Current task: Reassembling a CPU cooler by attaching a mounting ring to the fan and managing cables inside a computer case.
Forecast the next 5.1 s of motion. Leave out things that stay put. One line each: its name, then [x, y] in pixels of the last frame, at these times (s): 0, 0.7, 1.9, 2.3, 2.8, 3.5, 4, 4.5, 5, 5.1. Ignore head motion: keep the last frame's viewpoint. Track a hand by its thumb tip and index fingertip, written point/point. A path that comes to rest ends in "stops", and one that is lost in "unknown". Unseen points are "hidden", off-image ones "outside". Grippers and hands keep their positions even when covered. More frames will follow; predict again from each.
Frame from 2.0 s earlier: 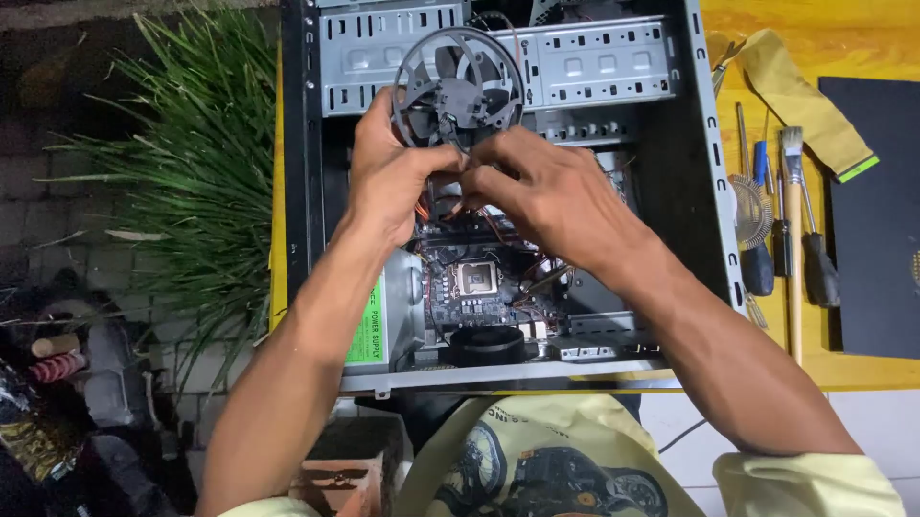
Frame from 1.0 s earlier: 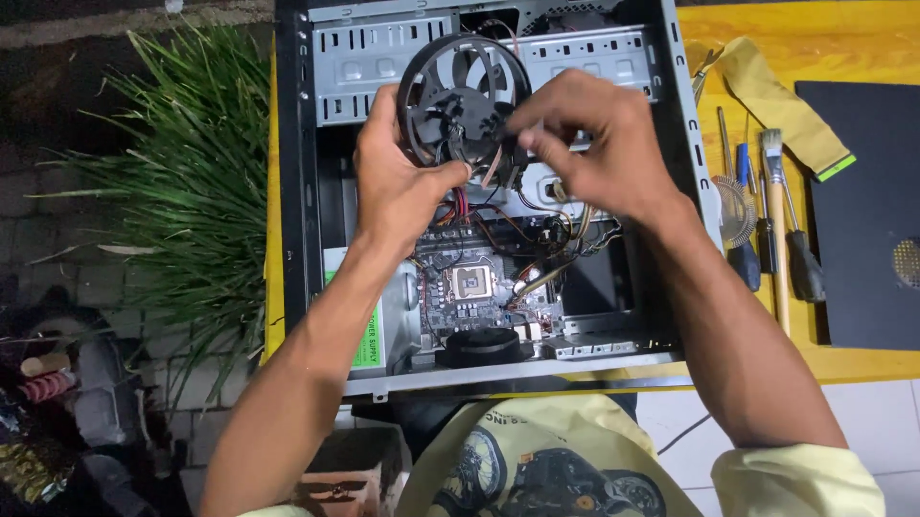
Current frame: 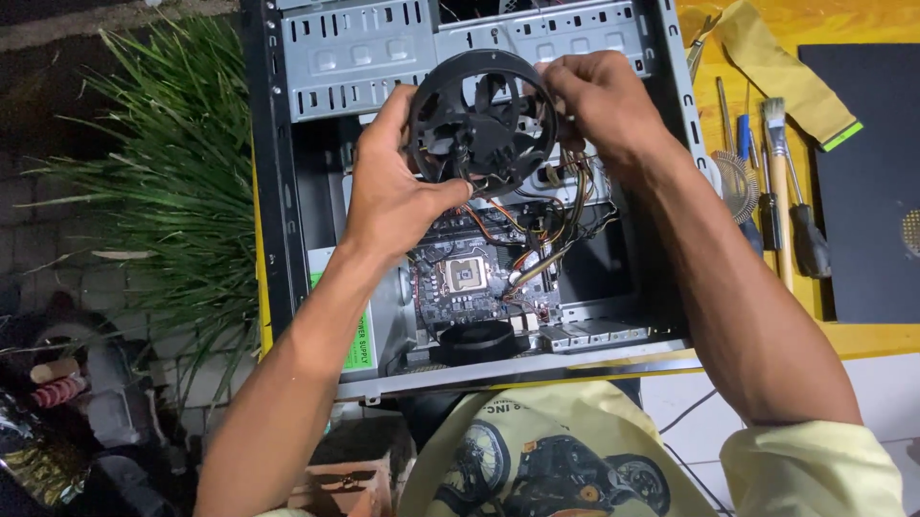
round black cooler fan: [483, 122] [456, 90] [511, 181] [496, 162] [526, 115] [507, 135] [499, 155] [484, 175] [468, 180] [467, 181]
flexible LED strip with pink backing: [516, 144] [559, 68] [565, 62] [492, 206] [490, 72] [631, 90] [442, 17] [419, 38] [393, 53] [402, 60]
left hand: [472, 184]/[448, 114] [462, 163]/[430, 88] [507, 153]/[498, 150] [498, 157]/[447, 65] [495, 156]/[453, 92] [485, 140]/[478, 105] [470, 143]/[473, 89] [456, 132]/[469, 103] [456, 132]/[463, 111] [456, 134]/[463, 112]
right hand: [544, 70]/[535, 100] [569, 38]/[540, 50] [505, 108]/[503, 140] [510, 92]/[524, 145] [577, 55]/[579, 104] [561, 43]/[567, 35] [576, 62]/[568, 55] [539, 110]/[524, 87] [508, 141]/[511, 132] [503, 151]/[499, 128]

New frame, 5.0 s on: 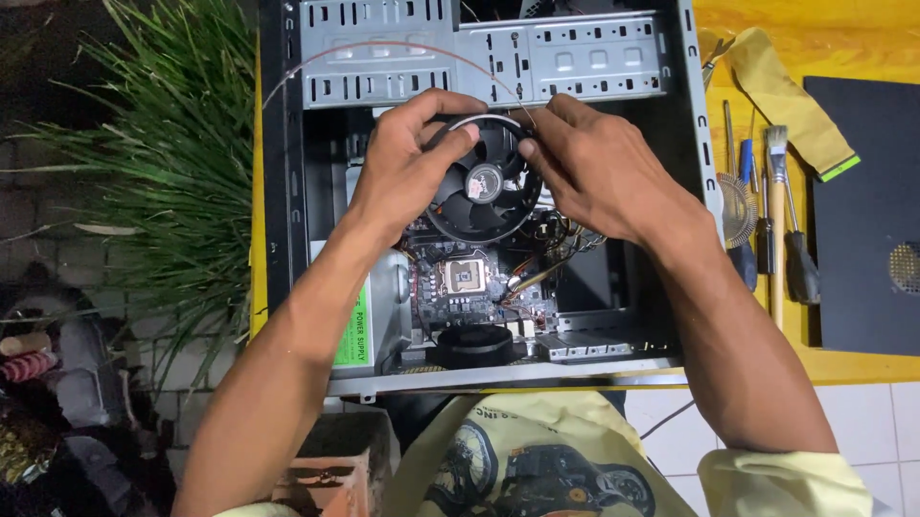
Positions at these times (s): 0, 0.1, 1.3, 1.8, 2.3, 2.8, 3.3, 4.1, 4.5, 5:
round black cooler fan: [482, 181] [480, 182] [490, 155] [527, 52] [498, 60] [491, 70] [490, 76] [474, 102] [484, 118] [480, 123]
flexible LED strip with pink backing: [417, 46] [426, 54] [548, 33] [652, 51] [617, 58] [598, 43] [598, 51] [572, 72] [561, 75] [515, 71]
left hand: [474, 132]/[482, 112] [473, 134]/[481, 112] [452, 121]/[446, 62] [511, 145]/[506, 106] [476, 126]/[474, 96] [464, 135]/[469, 82] [469, 143]/[470, 97] [442, 143]/[446, 117] [445, 154]/[456, 121] [439, 144]/[443, 117]
right hand: [525, 145]/[528, 137] [520, 155]/[516, 132] [524, 140]/[530, 156] [552, 83]/[523, 122] [523, 99]/[513, 128] [509, 124]/[508, 139] [504, 130]/[479, 151] [543, 100]/[574, 53] [548, 86]/[564, 58] [525, 101]/[532, 84]

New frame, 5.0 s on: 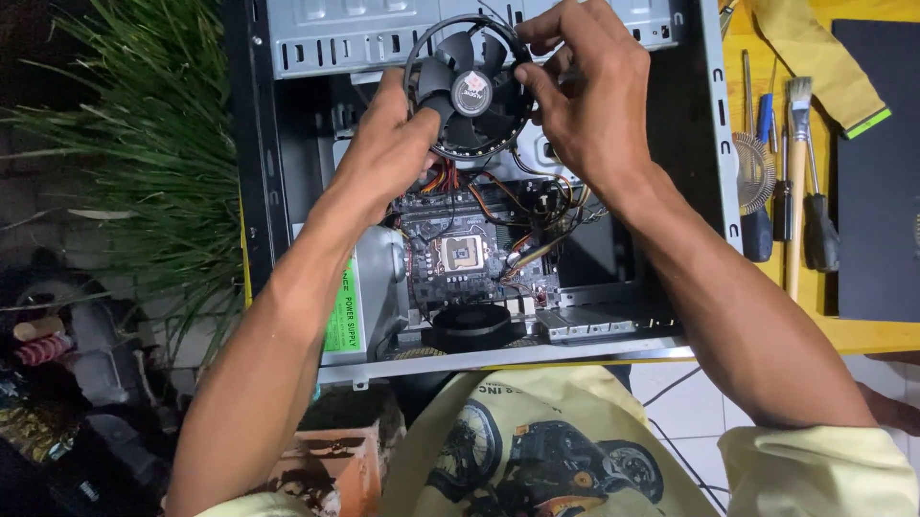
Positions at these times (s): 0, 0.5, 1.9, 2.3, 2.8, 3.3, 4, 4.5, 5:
round black cooler fan: [470, 89] [466, 94] [475, 122] [476, 117] [488, 121] [482, 106] [478, 97] [492, 85] [500, 78]
flexible LED strip with pink backing: [506, 26] [491, 31] [466, 54] [466, 49] [496, 52] [484, 33] [478, 21] [483, 10] [494, 3]
left hand: [425, 115]/[430, 83] [420, 117]/[427, 93] [429, 132]/[437, 123] [434, 130]/[444, 112] [437, 141]/[472, 27] [424, 128]/[469, 30] [421, 114]/[429, 47] [436, 104]/[409, 27] [441, 96]/[427, 30]
right hand: [519, 62]/[526, 40] [523, 52]/[505, 39] [518, 61]/[509, 54] [532, 68]/[514, 62] [520, 72]/[534, 44] [527, 50]/[505, 36] [527, 48]/[519, 17] [546, 34]/[529, 7] [557, 24]/[536, 7]

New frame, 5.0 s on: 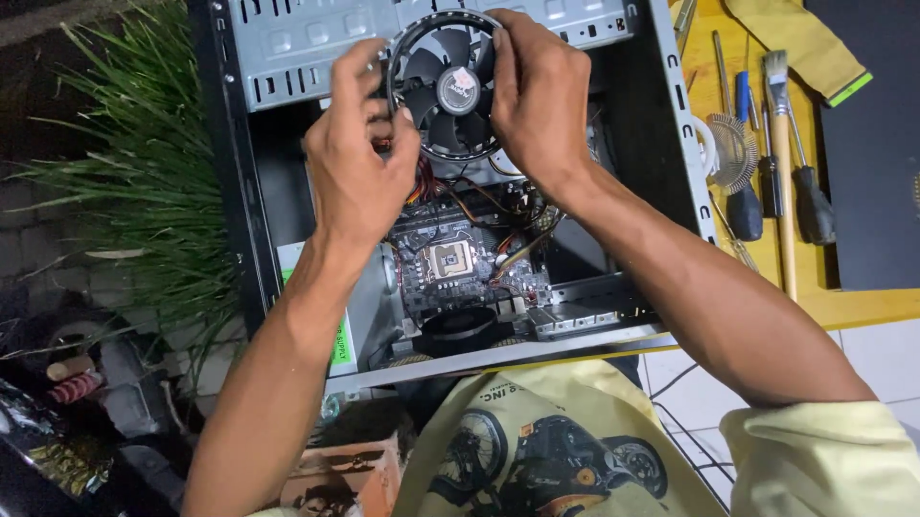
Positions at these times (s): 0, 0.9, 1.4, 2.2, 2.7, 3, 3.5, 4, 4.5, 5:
round black cooler fan: [454, 88] [470, 75] [464, 81] [446, 99] [437, 117] [439, 120] [431, 112] [446, 122] [448, 122] [441, 125]
flexible LED strip with pink backing: [438, 19] [451, 1] [445, 7] [422, 32] [403, 56] [409, 55] [410, 46] [420, 61] [425, 61] [415, 67]
left hand: [403, 111]/[376, 51] [393, 100]/[389, 78] [399, 99]/[400, 88] [392, 115]/[379, 55] [385, 98]/[382, 68] [384, 101]/[384, 91] [376, 97]/[372, 79] [398, 113]/[393, 96] [398, 122]/[393, 88] [384, 124]/[387, 92]
right hand: [500, 31]/[480, 16] [521, 17]/outside [511, 25]/outside [483, 40]/[470, 9] [466, 54]/[446, 25] [461, 58]/[443, 38] [492, 88]/[455, 46] [493, 98]/[472, 75] [496, 94]/[464, 74] [479, 95]/[457, 65]

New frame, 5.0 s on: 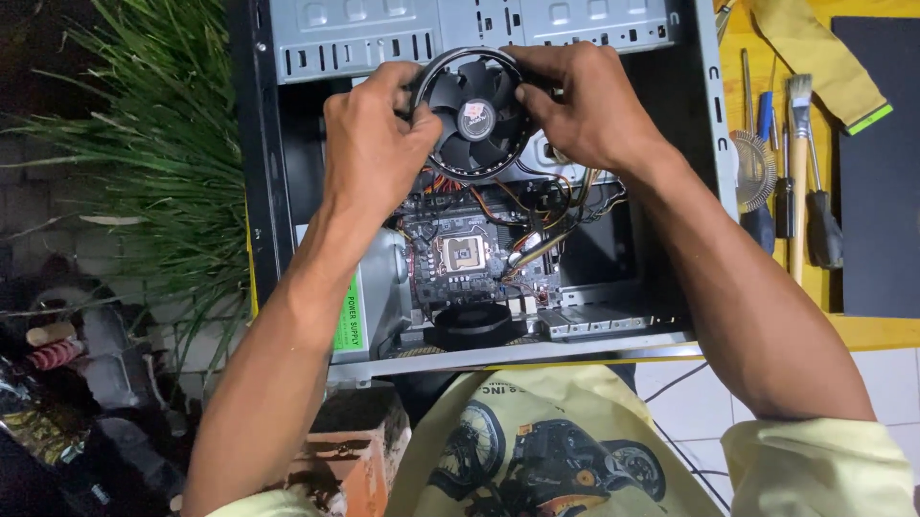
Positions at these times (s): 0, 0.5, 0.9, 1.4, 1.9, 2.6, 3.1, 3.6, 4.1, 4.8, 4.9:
round black cooler fan: [474, 115] [482, 118] [471, 119] [478, 120] [475, 115] [472, 109] [470, 108] [472, 107] [453, 54] [486, 121] [500, 142]
flexible LED strip with pink backing: [456, 53] [469, 53] [452, 56] [464, 55] [461, 50] [463, 44] [460, 40] [463, 38] outside [468, 57] [481, 83]
left hand: [417, 109]/[423, 77] [431, 118]/[435, 87] [414, 111]/[423, 80] [423, 112]/[428, 84] [425, 107]/[434, 80] [415, 114]/[432, 62] [414, 77]/[416, 53] [418, 79]/[430, 58] [407, 83]/[378, 9] [429, 109]/[439, 64] [448, 124]/[461, 73]
right hand: [518, 88]/[498, 55] [536, 93]/[507, 64] [521, 93]/[492, 65] [522, 87]/[513, 104] [519, 81]/[504, 49] [517, 67]/[510, 44] [519, 60]/[506, 50] [518, 63]/[506, 45] [514, 57]/[511, 32] [514, 53]/outside [507, 64]/[517, 23]

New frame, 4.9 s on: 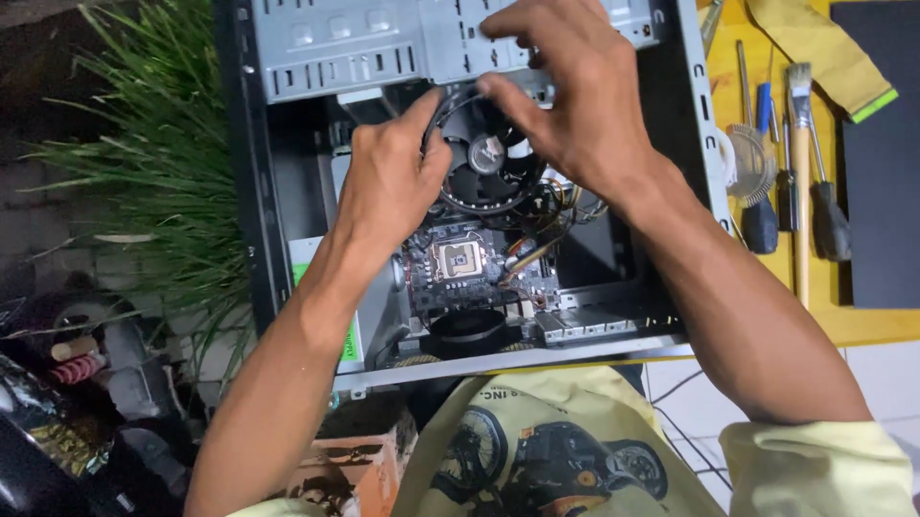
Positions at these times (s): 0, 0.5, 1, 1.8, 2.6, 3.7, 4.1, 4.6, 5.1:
round black cooler fan: [486, 151] [498, 185] [501, 192] [498, 185] [485, 180] [490, 185] [486, 181] [485, 191] [491, 192]
flexible LED strip with pink backing: [463, 93] [470, 138] [473, 153] [464, 150] [453, 145] [468, 130] [457, 130] [446, 146] [450, 151]
left hand: [432, 135]/[443, 85] [447, 164]/[446, 172] [447, 178]/[450, 188] [437, 169]/[445, 171] [434, 158]/[444, 158] [441, 158]/[464, 155] [434, 156]/[454, 117] [435, 165]/[458, 123] [437, 170]/[446, 161]
right hand: [477, 78]/[488, 36] [492, 134]/[483, 102] [511, 141]/[495, 123] [511, 127]/[499, 128] [493, 123]/[489, 125] [486, 135]/[472, 113] [466, 124]/[477, 107] [506, 139]/[486, 133] [498, 141]/[488, 134]

